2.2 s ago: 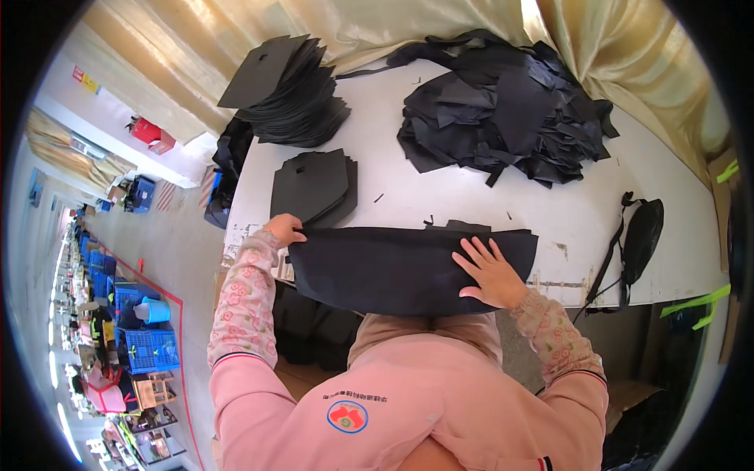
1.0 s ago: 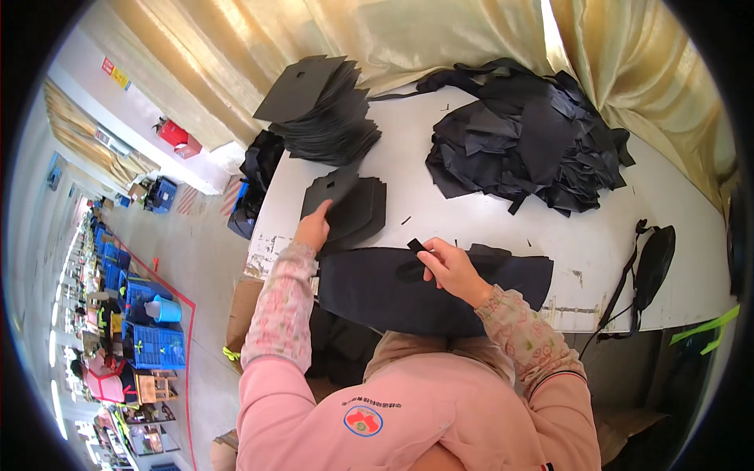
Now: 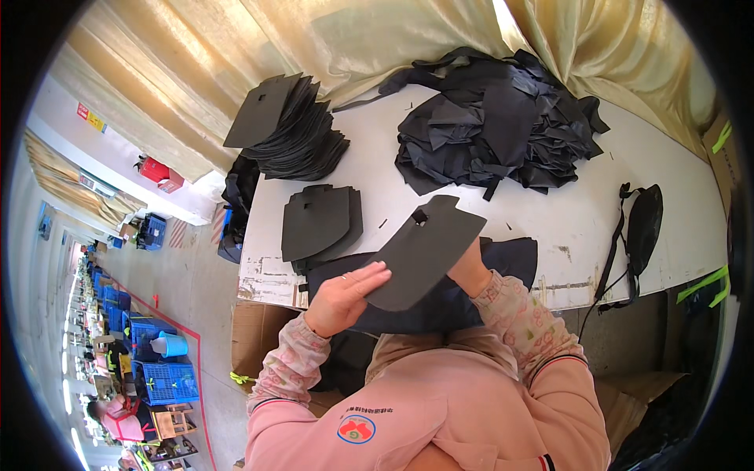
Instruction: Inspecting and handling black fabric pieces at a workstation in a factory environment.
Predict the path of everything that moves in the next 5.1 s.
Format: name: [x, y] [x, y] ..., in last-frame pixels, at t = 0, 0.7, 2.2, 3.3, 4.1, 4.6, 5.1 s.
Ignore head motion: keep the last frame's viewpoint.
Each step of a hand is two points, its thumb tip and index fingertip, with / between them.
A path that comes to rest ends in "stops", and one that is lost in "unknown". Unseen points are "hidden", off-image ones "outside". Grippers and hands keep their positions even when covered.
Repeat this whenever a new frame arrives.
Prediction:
long black fabric piece with strap: [426, 309] [375, 318] [400, 303] stops
dark gray slotted foam panel: [424, 253] [417, 272] [467, 289] [464, 299] stops
long black fabric piece with strap: [507, 119] [507, 119] [507, 119] [466, 184] [452, 219] [412, 212] [410, 207]
left hand: [356, 296]/[384, 270] [389, 249]/[389, 241] [458, 265]/[473, 255] [416, 190]/[437, 192] [447, 204]/[407, 128] [383, 183]/[368, 141] [363, 181]/[359, 156]
right hand: [428, 233]/[427, 222] [426, 284]/[412, 273] [481, 265]/[488, 251] [438, 230]/[445, 231] [483, 160]/[444, 122] [447, 124]/[441, 107] [364, 195]/[343, 143]

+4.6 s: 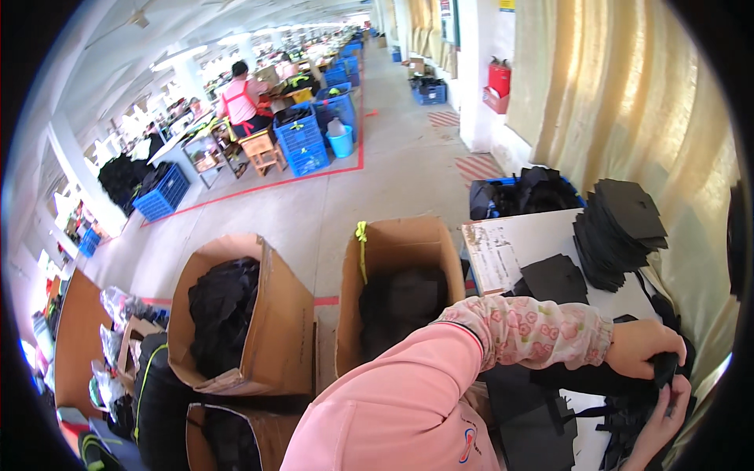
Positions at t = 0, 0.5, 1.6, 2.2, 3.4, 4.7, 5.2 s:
long black fabric piece with strap: [595, 379] [604, 379] [588, 392] [606, 357] [562, 421] [555, 387] [543, 377]
left hand: [655, 378]/[677, 361] [645, 357]/[660, 350] [638, 390]/[652, 380] [607, 324]/[616, 318] [560, 393]/[571, 388] [522, 332]/[527, 322] [502, 286]/[502, 283]
right hand: [670, 389]/[677, 379] [665, 382]/[689, 365] [632, 395]/[660, 375] [631, 426]/[643, 415] [604, 409]/[608, 405] [635, 430]/[636, 424] [610, 445]/[612, 434]

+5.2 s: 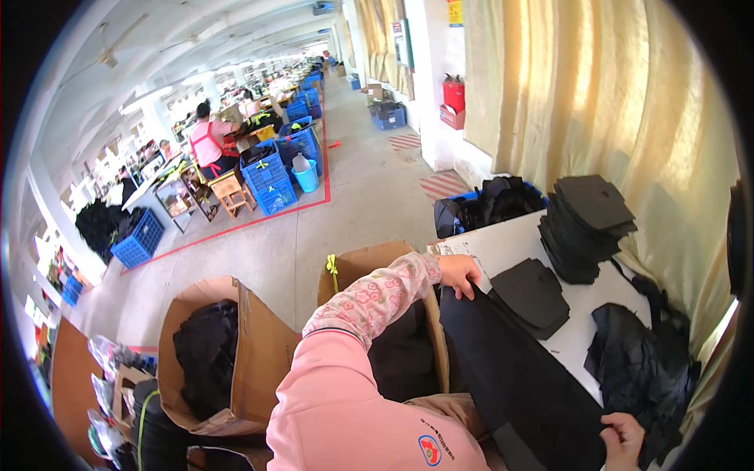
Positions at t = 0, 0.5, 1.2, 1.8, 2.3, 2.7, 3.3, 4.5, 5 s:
long black fabric piece with strap: [524, 379] [506, 364] [487, 367] [507, 383] [502, 401] [502, 401] [515, 399] [510, 392] [507, 387]
left hand: [471, 299]/[471, 295] [455, 273]/[454, 267] [442, 269]/[438, 258] [496, 311]/[500, 298] [496, 328]/[494, 318] [499, 320]/[500, 308] [509, 313]/[513, 307] [498, 295]/[496, 306] [505, 295]/[503, 305]
right hand: [608, 431]/[607, 420] [581, 441]/[590, 416] [571, 464]/[576, 459] [569, 456]/[572, 455] [561, 466]/[565, 465] [555, 449]/[576, 435] [549, 439]/[561, 430] [575, 449]/[579, 446] [534, 439]/[557, 420]

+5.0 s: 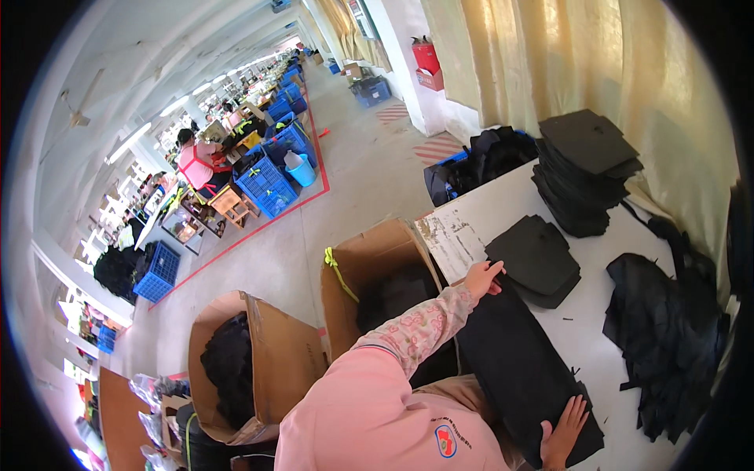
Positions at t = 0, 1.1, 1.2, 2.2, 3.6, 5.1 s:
long black fabric piece with strap: [518, 365] [488, 395] [488, 407] [532, 381] [508, 327] [525, 389]
dark gray slotted foam panel: [530, 254] [530, 254] [530, 254] [533, 245] [548, 389] [541, 423]
left hand: [503, 264]/[504, 276] [556, 356]/[552, 351] [553, 364]/[550, 358] [515, 268]/[524, 250] [562, 353]/[569, 349] [558, 408]/[572, 411]
right hand: [551, 420]/[575, 399] [556, 381]/[569, 360] [548, 374]/[560, 352] [566, 364]/[568, 362] [567, 404]/[567, 386] [564, 428]/[586, 413]

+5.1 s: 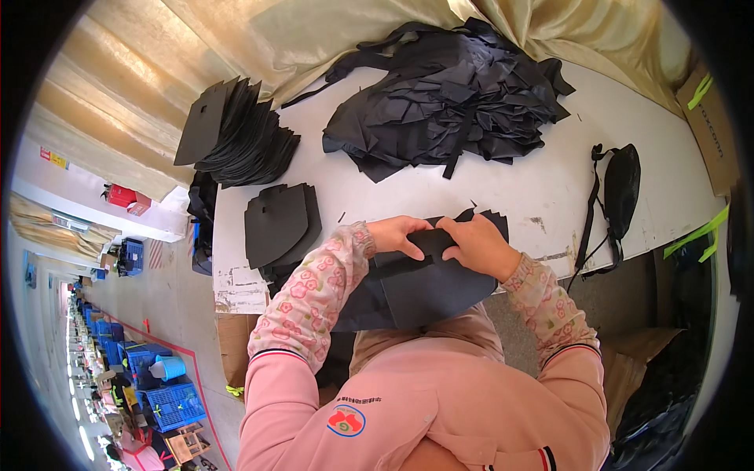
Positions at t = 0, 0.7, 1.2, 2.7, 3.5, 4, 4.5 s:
long black fabric piece with strap: [365, 300] [365, 300] [354, 286] stops
dark gray slotted foam panel: [430, 283] [429, 282] [439, 268] stops
long black fabric piece with strap: hidden hidden hidden [443, 86] [388, 175] [374, 214] [324, 207]
left hand: [422, 260]/[438, 242] [431, 247]/[442, 215] [430, 298]/[429, 252] [438, 293]/[434, 252] [371, 186]/[367, 167] [349, 192]/[310, 154] [313, 190]/[306, 180]
right hand: [449, 258]/[443, 230] [447, 254]/[444, 228] [452, 265]/[448, 225] [441, 147]/[436, 124] [411, 172]/[406, 138] [380, 159]/[407, 151] [349, 204]/[388, 178]

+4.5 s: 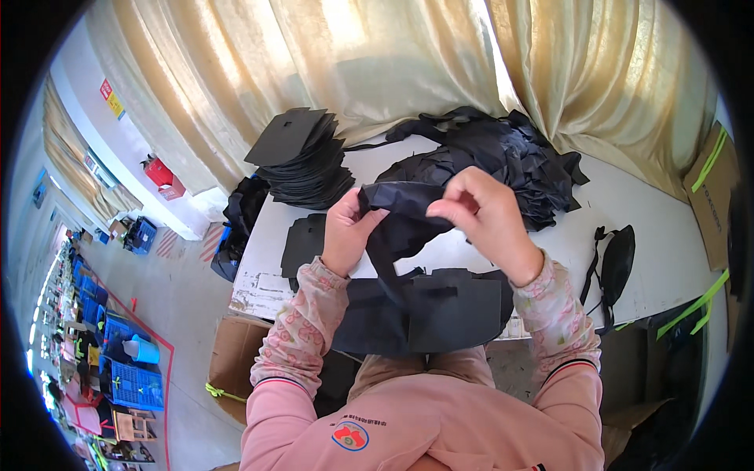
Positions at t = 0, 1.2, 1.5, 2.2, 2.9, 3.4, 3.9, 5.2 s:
long black fabric piece with strap: [403, 220] [416, 335] [404, 319] [399, 308] [392, 313] [396, 318] [394, 317] [436, 324]
dark gray slotted foam panel: [304, 244] [304, 244] [304, 244] [304, 244] [304, 244] [304, 244] [319, 242] [415, 277]
left hand: [390, 210]/[387, 201] [279, 302]/[282, 296] [308, 306]/[297, 305] [323, 270]/[317, 262] [373, 276]/[360, 251] [333, 305]/[327, 304] [331, 270]/[320, 248] [381, 321]/[398, 297]
right hand: [429, 217]/[457, 206] [507, 332]/[496, 323] [497, 295]/[494, 284] [439, 307]/[436, 276] [377, 286]/[374, 259] [422, 281]/[416, 277] [418, 288]/[413, 287] [418, 259]/[417, 249]

